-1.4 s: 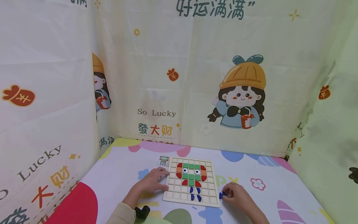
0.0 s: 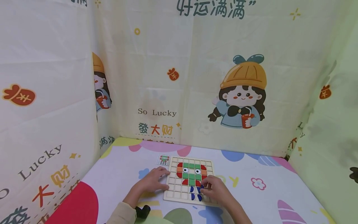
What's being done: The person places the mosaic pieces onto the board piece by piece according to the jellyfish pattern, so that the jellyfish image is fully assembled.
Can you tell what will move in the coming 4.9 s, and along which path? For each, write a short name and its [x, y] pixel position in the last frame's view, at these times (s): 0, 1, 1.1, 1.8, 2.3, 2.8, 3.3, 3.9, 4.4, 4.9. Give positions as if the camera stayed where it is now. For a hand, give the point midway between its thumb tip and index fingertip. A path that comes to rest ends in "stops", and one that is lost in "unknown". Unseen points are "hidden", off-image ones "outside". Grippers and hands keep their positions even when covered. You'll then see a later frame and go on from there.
blue half-circle mosaic piece: [202, 187] [186, 187] stops
right hand: [199, 191] [182, 192] [182, 192] [190, 191] [201, 191] [213, 193] [221, 198] [221, 199] [223, 196] [222, 196]

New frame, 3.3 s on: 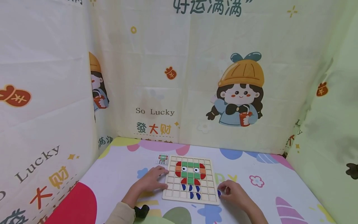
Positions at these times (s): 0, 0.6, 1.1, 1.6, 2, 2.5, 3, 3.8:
blue half-circle mosaic piece: [219, 194] [219, 193] [221, 190] [221, 189] [213, 188] [198, 190] [189, 192] [185, 194]
right hand: [220, 196] [219, 197] [222, 194] [220, 194] [211, 193] [197, 194] [186, 197] [183, 197]

